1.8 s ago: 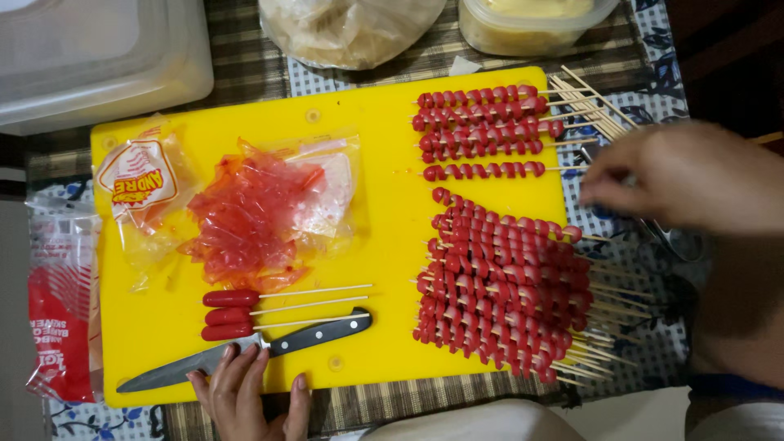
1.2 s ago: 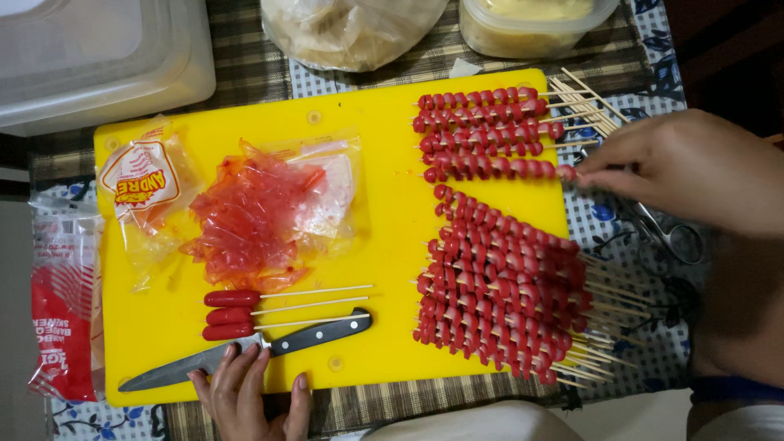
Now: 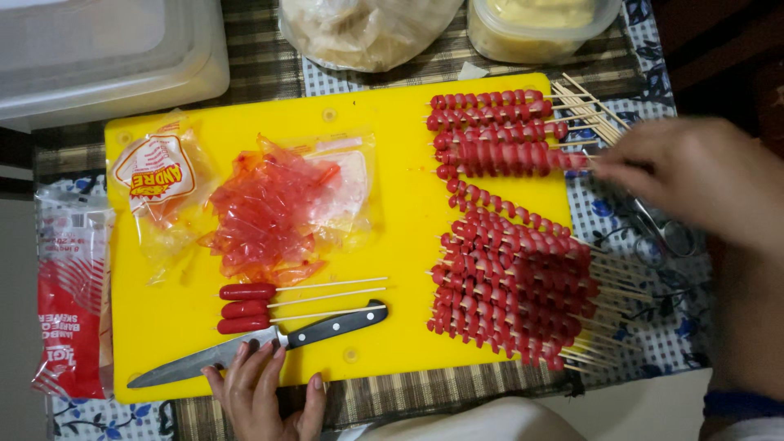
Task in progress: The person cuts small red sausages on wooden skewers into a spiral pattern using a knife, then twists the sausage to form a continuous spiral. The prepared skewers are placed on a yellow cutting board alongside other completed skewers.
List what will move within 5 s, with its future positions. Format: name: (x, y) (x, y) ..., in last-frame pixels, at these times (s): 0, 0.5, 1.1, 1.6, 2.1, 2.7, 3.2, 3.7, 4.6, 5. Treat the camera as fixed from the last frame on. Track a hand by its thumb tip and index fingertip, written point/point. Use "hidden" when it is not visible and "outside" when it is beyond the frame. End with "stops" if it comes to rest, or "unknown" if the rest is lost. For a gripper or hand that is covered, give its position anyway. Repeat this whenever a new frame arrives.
spiral sausage skewer: (514, 156) (498, 131) (496, 132) hidden hidden hidden hidden hidden hidden hidden
spiral sausage skewer: (508, 207) (508, 207) (511, 189) (496, 116) (492, 119) hidden hidden hidden hidden hidden
spiral sausage skewer: hidden hidden hidden (527, 201) (527, 201) (525, 134) (484, 96) stops
spiral sausage skewer: hidden hidden hidden hidden hidden (525, 200) (525, 200) (525, 200) (531, 179) (494, 122)
right hand: (600, 183)/(603, 165) (585, 159)/(590, 133) (594, 211)/(587, 197) (575, 121)/(579, 105) (597, 226)/(590, 206) (638, 149)/(631, 131) (579, 96)/(568, 80) (582, 89)/(554, 67) (619, 196)/(615, 185) (577, 137)/(577, 121)

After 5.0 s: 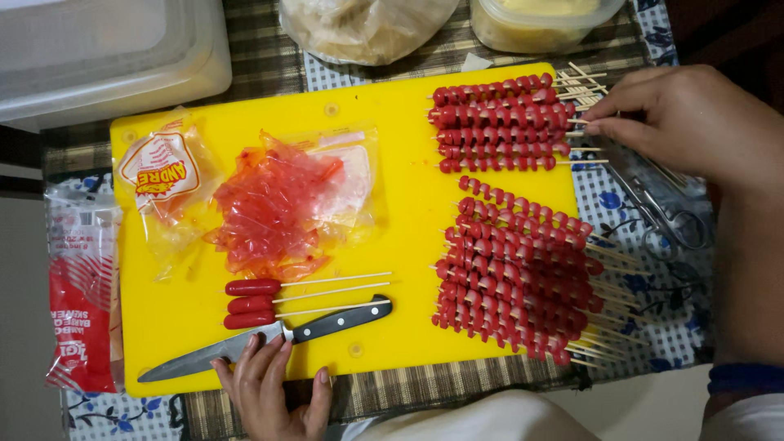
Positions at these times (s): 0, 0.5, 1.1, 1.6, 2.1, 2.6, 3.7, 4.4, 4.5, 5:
spiral sausage skewer: (524, 206) (521, 207) (501, 181) (504, 188) (504, 188) (504, 188) (504, 188) (504, 188) (504, 188) hidden
spiral sausage skewer: hidden hidden (520, 219) (520, 218) (516, 173) (504, 170) hidden hidden hidden hidden
spiral sausage skewer: hidden hidden hidden hidden hidden hidden (522, 243) (512, 144) (509, 144) (505, 158)
right hand: (593, 132)/(593, 115) (597, 239)/(589, 227) (584, 192)/(586, 174) (590, 262)/(586, 256) (612, 201)/(606, 186) (593, 238)/(596, 214) (621, 280)/(597, 265) (599, 157)/(606, 142) (613, 164)/(620, 131) (609, 281)/(591, 256)

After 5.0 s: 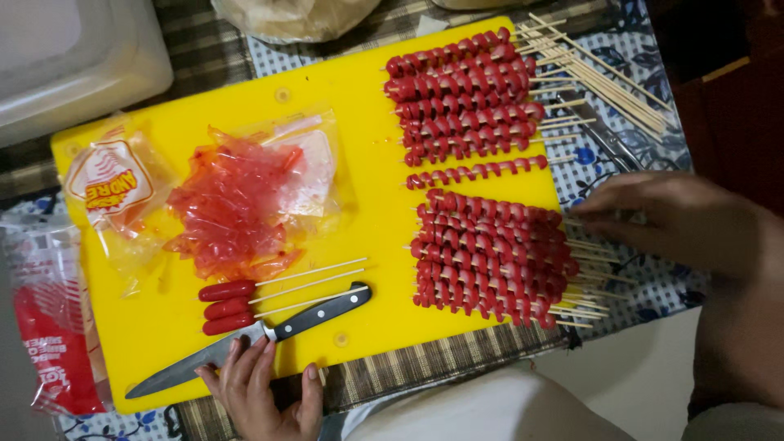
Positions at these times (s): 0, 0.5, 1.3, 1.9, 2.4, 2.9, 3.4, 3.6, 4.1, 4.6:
spiral sausage skewer: (494, 206) (489, 169) (478, 159) hidden hidden hidden hidden hidden hidden hidden
spiral sausage skewer: hidden (492, 201) (492, 180) (478, 104) (478, 104) hidden hidden hidden hidden hidden
bunch of spiral sausage skewers: hidden hidden hidden hidden (497, 222) (499, 215) (492, 199) (491, 199) (489, 175) (498, 125)
right hand: (589, 235)/(570, 212) (582, 180)/(579, 166) (586, 198)/(581, 182) (581, 143)/(582, 116) (583, 242)/(572, 230) (584, 254)/(551, 226) (577, 200)/(553, 182) (571, 201)/(550, 181) (578, 188)/(572, 173) (599, 137)/(593, 123)

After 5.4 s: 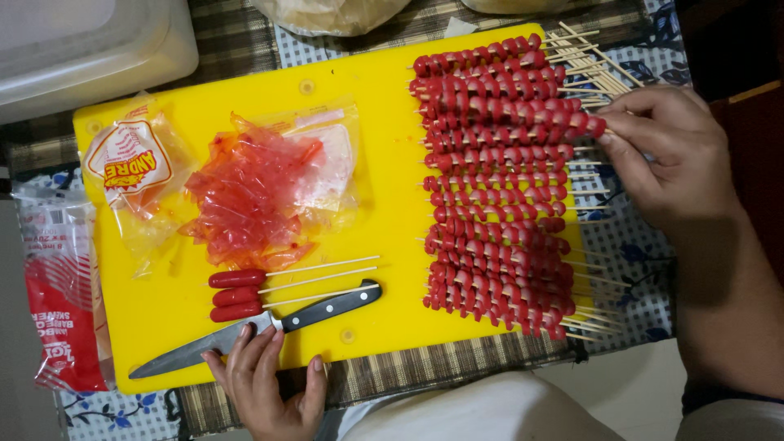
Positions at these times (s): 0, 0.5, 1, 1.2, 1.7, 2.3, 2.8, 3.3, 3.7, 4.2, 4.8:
spiral sausage skewer: hidden hidden hidden hidden hidden hidden (496, 236) (499, 230) (502, 213) stops
right hand: (608, 135)/(598, 121) (608, 144)/(595, 103) (593, 214)/(597, 202) (585, 205)/(592, 193) (587, 216)/(594, 197) (585, 235)/(583, 218) (587, 263)/(588, 244) (594, 249)/(581, 228) (603, 215)/(613, 193) (594, 273)/(588, 253) (577, 264)/(574, 246)

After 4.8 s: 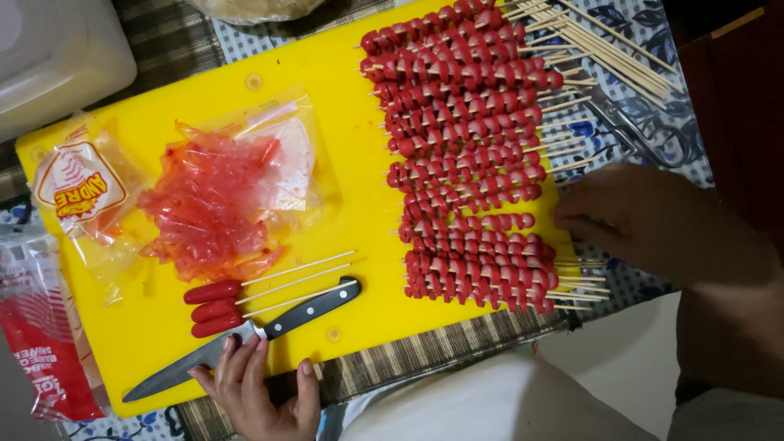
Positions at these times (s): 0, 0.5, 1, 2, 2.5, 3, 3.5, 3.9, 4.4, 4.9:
spiral sausage skewer: (469, 224) (475, 159) (466, 163) hidden hidden hidden hidden hidden hidden hidden
bunch of spiral sausage skewers: hidden (481, 258) (480, 271) (487, 149) (471, 142) (466, 148) hidden hidden hidden hidden
spiral sausage skewer: hidden hidden hidden hidden (476, 243) (477, 246) (466, 174) hidden hidden hidden
spiral sausage skewer: hidden hidden hidden hidden hidden hidden (475, 251) (473, 239) (463, 181) hidden
spiral sausage skewer: hidden hidden hidden hidden hidden hidden hidden hidden (464, 245) (442, 172)
left hand: (302, 361)/(262, 343) (302, 360)/(263, 344) (301, 362)/(263, 347) (303, 364)/(262, 347) (302, 360)/(262, 343) (300, 367)/(263, 350) (298, 374)/(261, 356) (298, 377)/(260, 360) (294, 384)/(254, 368) (294, 388)/(254, 372)
right hand: (559, 232)/(556, 213) (586, 164)/(589, 152) (579, 311)/(581, 272) (593, 185)/(589, 165) (571, 157)/(562, 126) (582, 271)/(573, 252) (591, 195)/(597, 165) (582, 266)/(575, 247) (571, 228)/(575, 196) (559, 198)/(566, 182)

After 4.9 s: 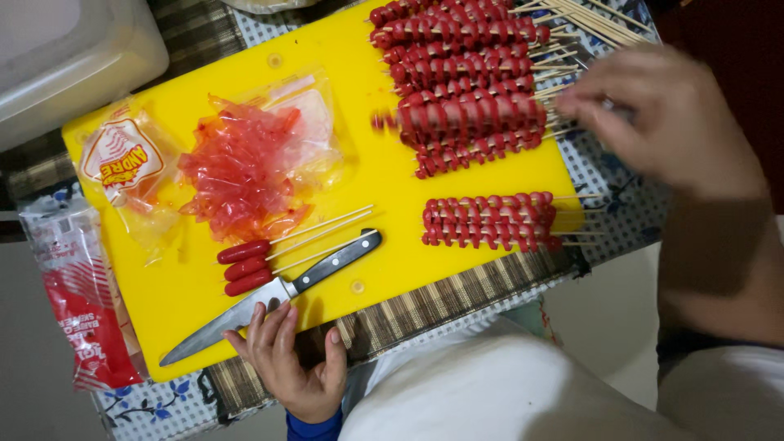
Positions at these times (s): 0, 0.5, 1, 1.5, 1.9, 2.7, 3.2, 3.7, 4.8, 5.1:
spiral sausage skewer: (457, 113) (454, 93) (454, 93) hidden hidden hidden hidden hidden hidden hidden
spiral sausage skewer: (490, 201) (488, 203) (457, 65) (454, 75) hidden hidden hidden hidden hidden hidden
spiral sausage skewer: hidden hidden (485, 181) (482, 182) (457, 59) hidden hidden hidden hidden hidden
spiral sausage skewer: hidden hidden (487, 219) (487, 219) (487, 219) (469, 137) (473, 126) hidden hidden hidden
spiral sausage skewer: hidden hidden (487, 227) (487, 227) (487, 227) (487, 227) (487, 227) (478, 173) (451, 190) (451, 190)
spiral sausage skewer: (491, 241) (491, 241) (491, 241) (491, 241) (491, 241) (491, 241) (491, 241) (491, 241) (487, 197) (488, 197)
right hand: (567, 117)/(572, 103) (580, 213)/(567, 196) (556, 75)/(562, 58) (571, 191)/(574, 176) (557, 57)/(565, 44) (590, 146)/(594, 133) (589, 209)/(579, 178) (602, 166)/(599, 158) (568, 202)/(572, 189) (574, 201)/(569, 174)

